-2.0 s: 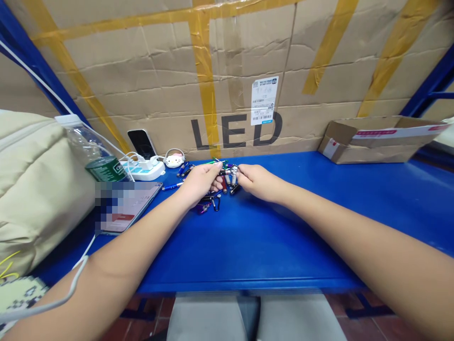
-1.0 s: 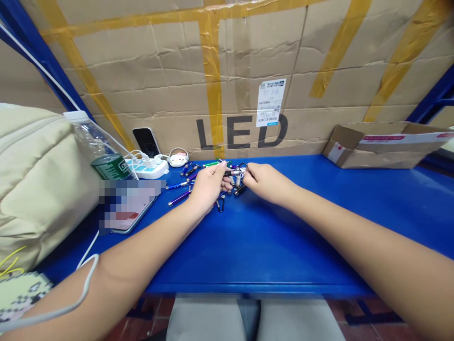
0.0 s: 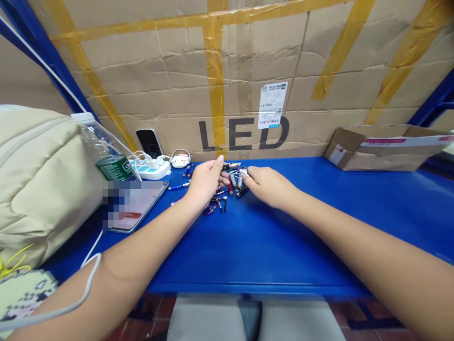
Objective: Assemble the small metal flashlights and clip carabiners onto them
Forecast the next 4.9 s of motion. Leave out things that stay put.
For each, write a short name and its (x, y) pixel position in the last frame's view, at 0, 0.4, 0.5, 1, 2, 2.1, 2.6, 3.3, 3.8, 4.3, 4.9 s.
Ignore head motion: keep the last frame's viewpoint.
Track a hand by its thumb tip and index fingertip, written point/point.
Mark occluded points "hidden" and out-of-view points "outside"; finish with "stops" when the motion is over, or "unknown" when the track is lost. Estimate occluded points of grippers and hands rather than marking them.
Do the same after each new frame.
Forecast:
left hand: (223, 156)/(227, 169) (229, 161)/(234, 172) (229, 161)/(234, 172) (230, 160)/(233, 170) (229, 167)/(228, 173) (232, 168)/(231, 174) (229, 182)/(230, 177) (228, 187)/(231, 186) (218, 177)/(211, 172) (203, 177)/(186, 171) (225, 191)/(222, 183)
right hand: (244, 175)/(248, 184) (247, 172)/(251, 180) (247, 173)/(251, 181) (248, 173)/(249, 179) (239, 181)/(242, 176) (238, 182)/(239, 178) (245, 182)/(247, 185) (243, 185)/(242, 185) (238, 188)/(235, 181) (239, 188)/(237, 184) (236, 194)/(235, 185)

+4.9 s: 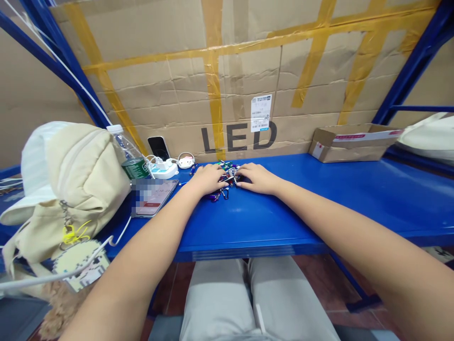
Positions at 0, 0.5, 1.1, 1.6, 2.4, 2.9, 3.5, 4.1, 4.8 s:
pile of colorful mini flashlights: (222, 180) (221, 179) (221, 179) (216, 180) (232, 168) (231, 169) (238, 164) stops
left hand: (227, 183)/(224, 177) (233, 179)/(234, 177) (224, 180)/(224, 177) (221, 202)/(206, 174) (240, 172)/(231, 162) (226, 164)/(217, 164) (243, 164)/(235, 158) (234, 176)/(231, 171) (232, 168)/(231, 167)
right hand: (237, 184)/(235, 178) (236, 182)/(235, 177) (244, 176)/(241, 179) (227, 192)/(225, 171) (239, 174)/(235, 163) (243, 170)/(242, 160) (244, 167)/(243, 155) (245, 172)/(240, 171) (241, 185)/(233, 178)

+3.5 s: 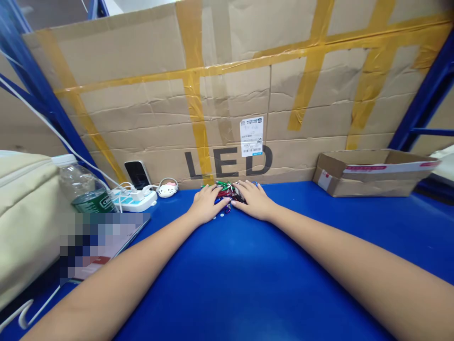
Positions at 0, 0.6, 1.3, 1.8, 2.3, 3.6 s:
left hand: (230, 198)/(224, 188) (217, 214)/(216, 206) (216, 202)/(217, 200) (216, 203)/(219, 201) (217, 204)/(219, 201) (218, 209)/(219, 207)
right hand: (232, 201)/(233, 184) (231, 211)/(226, 207) (222, 232)/(215, 217) (225, 220)/(225, 222) (225, 225)/(223, 227) (233, 201)/(230, 202)

